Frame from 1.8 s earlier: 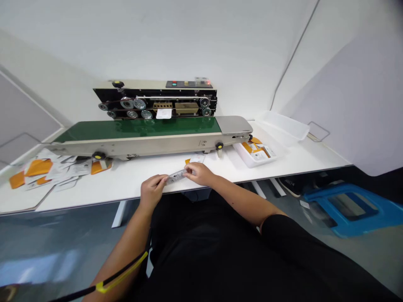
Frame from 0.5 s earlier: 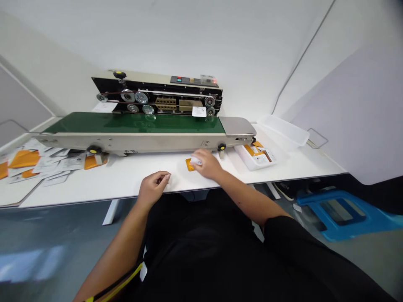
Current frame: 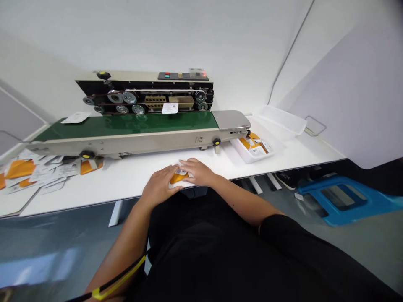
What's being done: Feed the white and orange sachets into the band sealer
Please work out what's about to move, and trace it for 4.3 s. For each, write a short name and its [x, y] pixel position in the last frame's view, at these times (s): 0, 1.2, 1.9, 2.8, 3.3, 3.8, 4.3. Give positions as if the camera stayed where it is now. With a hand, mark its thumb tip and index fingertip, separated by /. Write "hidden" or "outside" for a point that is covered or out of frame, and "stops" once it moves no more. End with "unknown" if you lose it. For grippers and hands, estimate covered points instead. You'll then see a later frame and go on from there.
white sachet: [182, 171] [209, 112] [195, 107] stops
orange sachet: [178, 178] [178, 180] [162, 168] [171, 171] [173, 171] [170, 177] [205, 105]
left hand: [181, 187]/[179, 168] [180, 190]/[182, 178] [157, 173]/[161, 171] [165, 177]/[165, 167] [165, 177]/[161, 163] [164, 178]/[164, 179] [161, 176]/[162, 170]
right hand: [182, 181]/[176, 168] [212, 121]/[212, 117] [206, 106]/[206, 104] [182, 168]/[177, 160] [181, 172]/[179, 170] [177, 179]/[174, 179] [213, 113]/[211, 108]

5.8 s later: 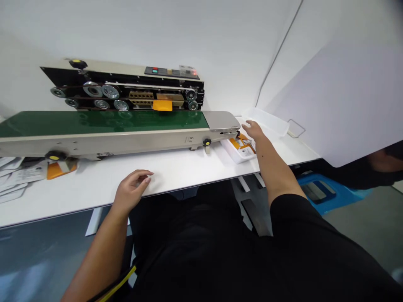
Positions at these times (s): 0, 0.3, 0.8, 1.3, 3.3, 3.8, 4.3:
right hand: [241, 126]/[244, 123] [230, 139]/[231, 134] [226, 142]/[228, 135] [225, 139]/[228, 138] unknown

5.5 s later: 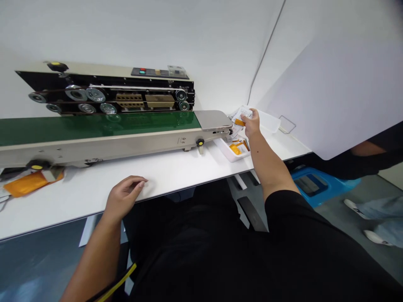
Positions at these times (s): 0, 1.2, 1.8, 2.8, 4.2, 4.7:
stack of white and orange sachets: [242, 116] [175, 158] [170, 164] [172, 168] [167, 165] [166, 167]
white sachet: hidden hidden hidden [159, 163] outside outside
left hand: [145, 183]/[145, 183] [175, 170]/[173, 152] [171, 173]/[172, 158] [167, 165]/[168, 159] [170, 172]/[169, 161] [171, 173]/[167, 164]
right hand: [241, 115]/[249, 111] [173, 162]/[176, 153] [184, 167]/[175, 164] [178, 159]/[176, 160] [175, 162]/[170, 161] [174, 163]/[169, 163]

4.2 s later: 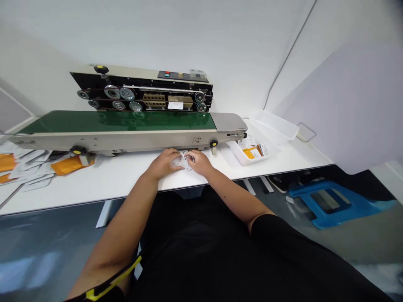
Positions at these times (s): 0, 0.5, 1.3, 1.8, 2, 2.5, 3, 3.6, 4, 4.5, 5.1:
left hand: [184, 168]/[183, 158] [185, 168]/[181, 160] [172, 151]/[171, 152] [176, 155]/[175, 153] [178, 157]/[175, 154] [183, 162]/[183, 158] [182, 168]/[184, 154] [183, 167]/[183, 152] [184, 172]/[184, 150] [185, 173]/[188, 154] [185, 165]/[187, 150]
right hand: [189, 159]/[184, 158] [188, 160]/[183, 160] [183, 162]/[182, 160] [187, 159]/[188, 162] [188, 157]/[188, 159] [192, 154]/[187, 154] [183, 166]/[181, 156] [188, 162]/[187, 156] [180, 174]/[179, 152] [184, 168]/[177, 162] [185, 158]/[181, 154]

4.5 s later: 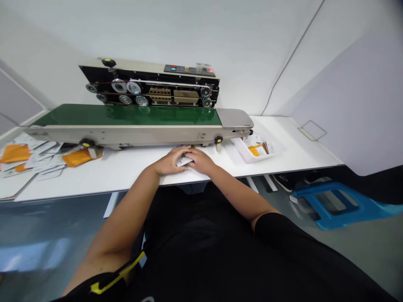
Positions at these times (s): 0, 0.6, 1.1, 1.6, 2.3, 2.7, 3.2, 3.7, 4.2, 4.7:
left hand: [188, 169]/[191, 150] [188, 161]/[190, 146] [189, 161]/[191, 147] [187, 161]/[188, 151] [186, 164]/[190, 152] [186, 164]/[190, 152] [185, 163]/[186, 149] [187, 165]/[186, 153] [187, 158]/[188, 150] [188, 165]/[186, 147]
right hand: [188, 163]/[180, 157] [189, 153]/[185, 150] [187, 158]/[185, 152] [185, 166]/[180, 157] [182, 166]/[181, 145] [183, 164]/[182, 146] [183, 163]/[183, 145] [184, 167]/[179, 149] [187, 159]/[180, 147] [192, 152]/[190, 151]

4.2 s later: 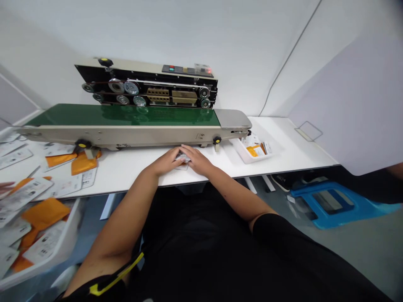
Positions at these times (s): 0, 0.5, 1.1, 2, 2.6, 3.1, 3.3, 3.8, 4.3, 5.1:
left hand: [185, 159]/[187, 150] [186, 166]/[184, 147] [180, 154]/[181, 150] [182, 155]/[181, 145] [182, 155]/[179, 151] [180, 153]/[178, 154] [180, 154]/[178, 155] [182, 156]/[181, 153] [182, 155]/[180, 152] [185, 163]/[182, 146]
right hand: [186, 160]/[178, 148] [191, 153]/[188, 151] [188, 154]/[186, 149] [187, 156]/[188, 157] [189, 153]/[188, 152] [187, 157]/[187, 151] [190, 153]/[189, 152] [187, 158]/[184, 146] [190, 153]/[189, 151] [192, 151]/[192, 151]

